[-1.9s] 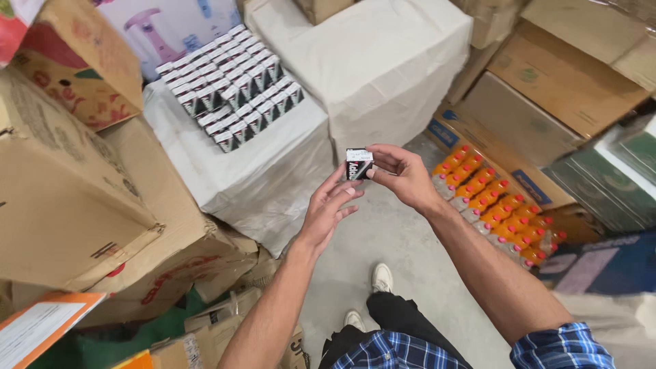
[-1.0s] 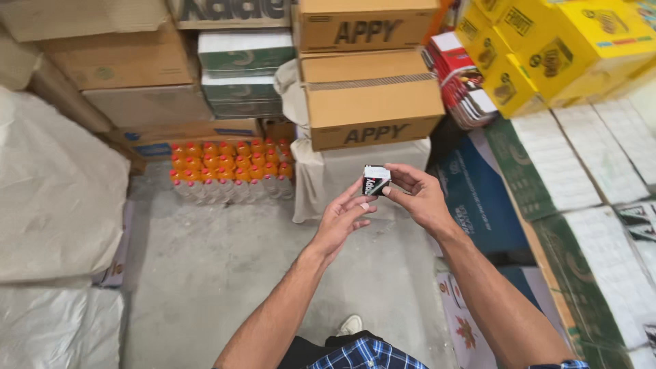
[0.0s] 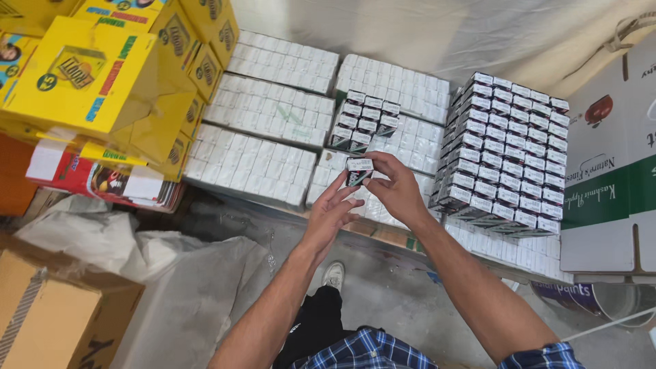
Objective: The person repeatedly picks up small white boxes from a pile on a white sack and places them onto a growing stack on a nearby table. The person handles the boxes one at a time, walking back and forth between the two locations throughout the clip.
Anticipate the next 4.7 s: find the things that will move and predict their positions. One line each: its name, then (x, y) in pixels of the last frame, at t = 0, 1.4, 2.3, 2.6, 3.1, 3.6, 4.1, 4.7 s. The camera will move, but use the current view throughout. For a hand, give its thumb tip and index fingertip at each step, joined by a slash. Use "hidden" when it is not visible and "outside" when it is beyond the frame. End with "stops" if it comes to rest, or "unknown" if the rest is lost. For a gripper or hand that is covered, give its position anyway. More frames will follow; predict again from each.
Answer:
small black and white juice carton: (359, 171) (385, 138) (387, 123) stops
left hand: (354, 202)/(344, 171) (400, 153)/(381, 146) (300, 189)/(269, 156) (219, 302)/(169, 270) outside outside outside unknown
right hand: (362, 183)/(365, 153) (391, 153)/(396, 136) (330, 147)/(311, 117) (259, 225)/(225, 192) outside outside unknown

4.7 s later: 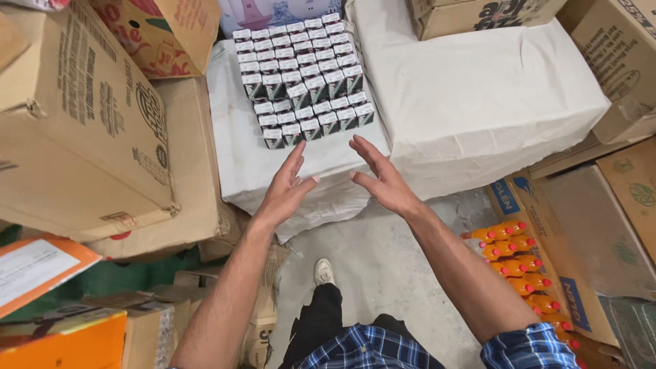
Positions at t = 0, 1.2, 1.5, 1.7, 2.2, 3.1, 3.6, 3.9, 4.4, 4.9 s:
small black and white juice carton: (298, 95) (300, 100) (304, 96) (314, 106) (344, 160) outside outside hidden hidden outside
left hand: (318, 181)/(305, 141) (295, 110)/(288, 95) (300, 104)/(290, 91) (309, 110)/(299, 100) (338, 168)/(330, 143) outside outside unknown
right hand: (351, 178)/(353, 135) (316, 117)/(311, 96) (317, 111)/(310, 89) (324, 113)/(318, 91) (354, 172)/(357, 141) outside outside unknown

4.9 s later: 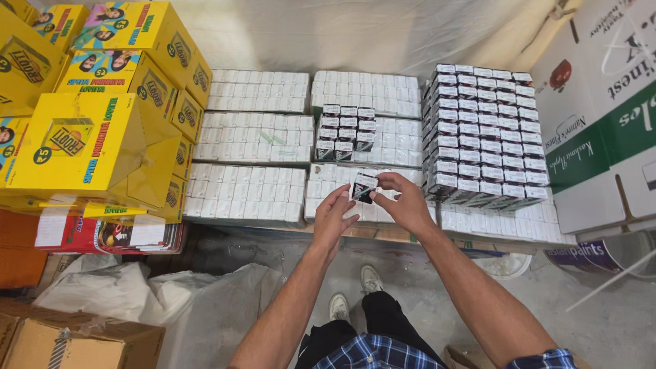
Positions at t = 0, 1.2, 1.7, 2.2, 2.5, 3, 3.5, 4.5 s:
small black and white juice carton: (364, 189) (359, 151) (359, 151) (359, 151) hidden hidden hidden hidden
left hand: (346, 195)/(350, 186) (344, 170)/(329, 163) (291, 198)/(258, 168) outside outside outside unknown
right hand: (373, 197)/(377, 177) (373, 155)/(381, 139) (338, 139)/(327, 110) (215, 274)/(171, 243) outside outside unknown

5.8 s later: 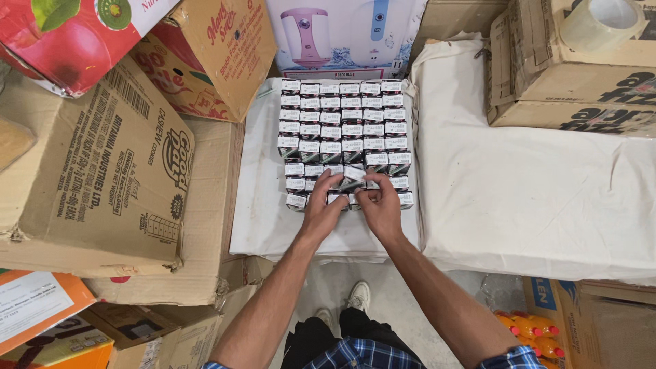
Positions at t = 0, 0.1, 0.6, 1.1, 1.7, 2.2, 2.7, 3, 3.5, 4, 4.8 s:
small black and white juice carton: (354, 177) (349, 190) (347, 196) (337, 259) outside outside hidden hidden hidden hidden hidden
left hand: (346, 201)/(342, 176) (351, 209)/(351, 181) (349, 219)/(340, 183) (331, 248)/(343, 240) outside outside unknown
right hand: (358, 192)/(364, 177) (356, 195)/(358, 180) (354, 207)/(352, 186) (343, 258)/(354, 232) outside outside unknown

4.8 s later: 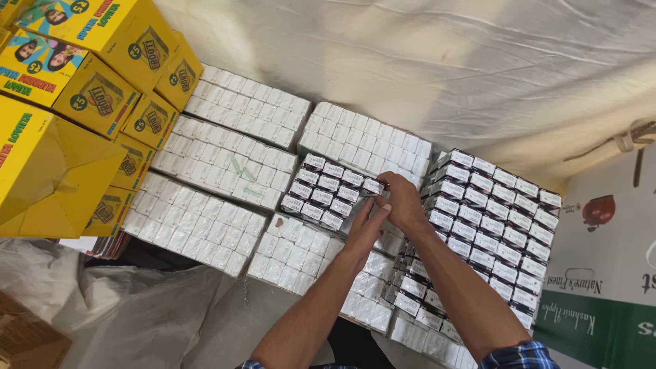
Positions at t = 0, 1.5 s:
small black and white juice carton: (373, 187) (306, 263)
left hand: (392, 204)/(373, 198) outside/(88, 334)
right hand: (377, 198)/(379, 179) (148, 318)/(124, 280)

